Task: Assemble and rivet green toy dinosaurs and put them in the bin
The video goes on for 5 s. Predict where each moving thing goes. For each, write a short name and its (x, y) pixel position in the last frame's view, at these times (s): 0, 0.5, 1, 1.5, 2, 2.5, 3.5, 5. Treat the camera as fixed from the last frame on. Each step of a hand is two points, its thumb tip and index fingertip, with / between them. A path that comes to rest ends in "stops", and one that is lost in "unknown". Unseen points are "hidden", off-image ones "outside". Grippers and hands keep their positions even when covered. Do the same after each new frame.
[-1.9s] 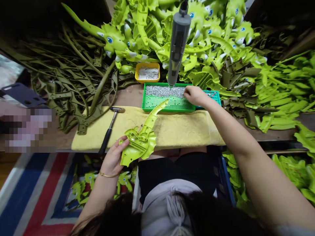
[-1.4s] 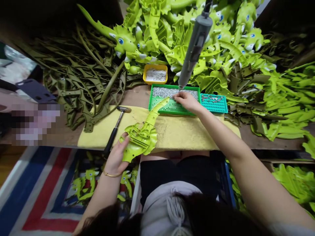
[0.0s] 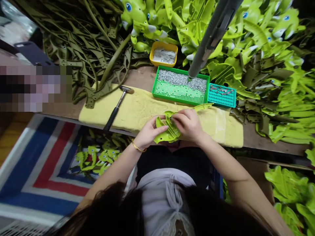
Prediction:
green dinosaur body shell, hollow lower half: (170, 128) (168, 125) (171, 127) (168, 131) (171, 130) (182, 121) (191, 125) (182, 124)
olive curved plastic limb (first): hidden hidden hidden hidden hidden hidden (133, 106) (140, 119)
left hand: (170, 128)/(167, 119) (170, 128)/(167, 117) (167, 130)/(166, 121) (182, 148)/(180, 144) (174, 157)/(177, 144) (112, 97)/(100, 93) (196, 126)/(199, 111) (175, 125)/(178, 118)
right hand: (178, 117)/(176, 116) (175, 124)/(172, 122) (183, 122)/(181, 115) (182, 129)/(182, 128) (185, 136)/(179, 132) (191, 122)/(193, 120) (191, 123)/(190, 121) (181, 122)/(178, 117)

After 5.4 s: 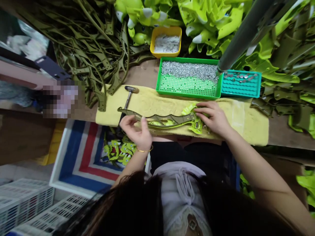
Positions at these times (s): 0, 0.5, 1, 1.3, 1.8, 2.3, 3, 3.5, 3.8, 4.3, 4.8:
green dinosaur body shell, hollow lower half: (192, 119) (196, 116) (198, 117) (200, 115) (206, 115) (204, 112) (208, 116) (208, 115) (208, 115) (206, 112) (204, 111)
olive curved plastic limb (first): (157, 120) (165, 111) (164, 111) (169, 113) (164, 113) (161, 113) (162, 113) (162, 114) (162, 114) (161, 113) (159, 111)
left hand: (143, 121)/(134, 120) (159, 110)/(158, 112) (159, 108)/(147, 102) (207, 128)/(208, 127) (197, 122)/(198, 117) (195, 127)/(198, 122) (202, 125)/(198, 126) (202, 123)/(198, 125) (202, 123)/(198, 125) (202, 122)/(197, 125) (197, 124)/(198, 122)
right hand: (197, 115)/(194, 113) (203, 111)/(200, 110) (205, 111)/(201, 108) (208, 112)/(204, 108) (202, 123)/(200, 120) (202, 125)/(200, 121) (208, 128)/(208, 126) (206, 131)/(204, 129) (205, 131)/(203, 129) (203, 128)/(202, 129) (207, 125)/(207, 125)

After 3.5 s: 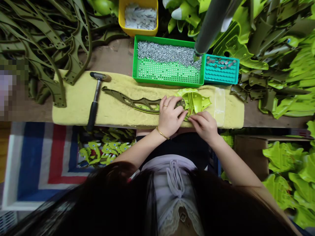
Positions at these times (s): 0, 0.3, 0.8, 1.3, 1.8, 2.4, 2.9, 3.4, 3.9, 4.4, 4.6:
green dinosaur body shell, hollow lower half: (192, 103) (192, 103) (190, 100) (188, 98) (186, 101) (193, 101) (193, 101) (193, 101) (193, 101) (178, 116) (182, 115)
green dinosaur body shell with blue eye: hidden hidden hidden hidden hidden (241, 84) (177, 143) (193, 107) (185, 103) (185, 104) (186, 102)
olive curved plastic limb (first): (143, 104) (142, 104) (141, 103) (138, 100) (137, 102) (141, 102) (141, 102) (141, 102) (141, 102) (132, 93) (123, 84)
left hand: (187, 112)/(183, 114) (187, 111)/(183, 114) (186, 110)/(182, 114) (182, 113)/(182, 111) (182, 116)/(181, 111) (195, 125)/(190, 102) (170, 158)/(174, 144) (141, 117)/(143, 119) (140, 117)/(138, 114) (148, 98)/(147, 101) (136, 99)/(135, 101)
right hand: (191, 120)/(189, 118) (190, 120)/(188, 118) (189, 117)/(187, 118) (192, 113)/(192, 113) unknown

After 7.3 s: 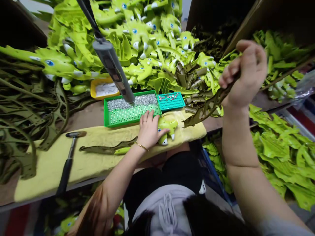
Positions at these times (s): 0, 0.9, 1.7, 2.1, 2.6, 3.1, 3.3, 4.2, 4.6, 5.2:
green dinosaur body shell with blue eye: (165, 128) (160, 125) (157, 125) (155, 128) (154, 130) (156, 129) (159, 127) (149, 118) (148, 123) (147, 130)
olive curved plastic limb (first): (112, 149) (112, 140) (100, 145) (96, 145) (90, 154) (95, 157) (98, 154) (129, 124) (119, 127) (118, 142)
olive curved plastic limb (second): (224, 92) (208, 99) (190, 86) (192, 93) (189, 90) (191, 86) (198, 86) (185, 88) (190, 92) (189, 95)
green tail shell, hollow lower half: hidden hidden hidden hidden hidden hidden hidden hidden (212, 99) (187, 110)
left hand: (167, 129)/(159, 117) (165, 131)/(162, 119) (163, 127)/(161, 117) (166, 126)/(163, 116) (166, 126)/(162, 116) (167, 133)/(164, 120) (169, 135)/(164, 120) (177, 109)/(171, 107) (179, 111)/(175, 114) (179, 116)/(175, 103)
right hand: (256, 44)/(250, 43) (174, 124)/(173, 116) (199, 109)/(199, 108) (172, 123)/(175, 115) (168, 119)/(173, 108) (170, 123)/(179, 108) (164, 127)/(165, 120) (222, 83)/(228, 79) (208, 100)/(210, 93) (192, 105)/(186, 104)

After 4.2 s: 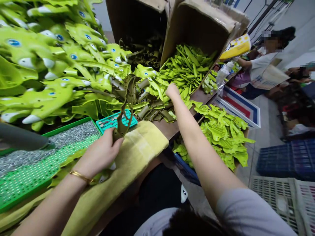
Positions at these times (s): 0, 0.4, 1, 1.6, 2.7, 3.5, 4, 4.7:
green dinosaur body shell with blue eye: (81, 167) (81, 175) (83, 186) (86, 188) (71, 194) (57, 212) (55, 212) (51, 209)
olive curved plastic limb (first): (20, 211) outside outside outside outside outside outside outside
olive curved plastic limb (second): (127, 108) (134, 111) (134, 115) (139, 119) (141, 131) (136, 139) (134, 136) (128, 133)
green tail shell, hollow lower half: hidden (161, 110) (138, 131) (139, 132) (139, 137) (132, 151) hidden hidden
green tail shell, smooth upper half: hidden hidden hidden hidden hidden (141, 128) (127, 161) (124, 148)
left hand: (123, 136)/(119, 133) (128, 137)/(125, 140) (130, 143)/(121, 128) (131, 146)/(129, 129) (130, 159)/(128, 153) (122, 172)/(124, 166) (123, 159)/(121, 164) (123, 163)/(118, 155)
right hand: (167, 91)/(172, 86) (158, 112)/(157, 104) (141, 124)/(136, 124) (141, 127)/(137, 125) (173, 93)/(175, 95) (145, 116)/(140, 127) (131, 165)/(125, 155) (118, 158)/(123, 154)

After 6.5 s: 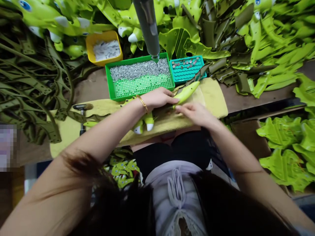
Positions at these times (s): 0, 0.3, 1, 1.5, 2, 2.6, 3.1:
green dinosaur body shell with blue eye: (140, 118) (131, 115) (132, 115) (133, 114) (130, 114) (129, 117) (125, 113)
olive curved plastic limb (first): (94, 117) (91, 119) (88, 117) (92, 121) (91, 115) (84, 108) (76, 106)
olive curved plastic limb (second): (198, 76) (192, 89) (197, 82) (205, 79) (203, 87) (181, 109) (171, 98)
green tail shell, smooth upper half: (187, 93) (184, 101) (186, 99) (192, 98) (187, 105) (179, 116) (169, 105)
gray electric screwdriver: (148, 26) (151, 25) (158, 21) (158, 21) (158, 21) (128, 19) (186, 35)
left hand: (183, 103)/(178, 105) (177, 111)/(173, 109) (168, 115)/(171, 105) (184, 115)/(177, 108) (181, 114)/(171, 110) (169, 123)/(168, 116) (162, 113)/(162, 107)

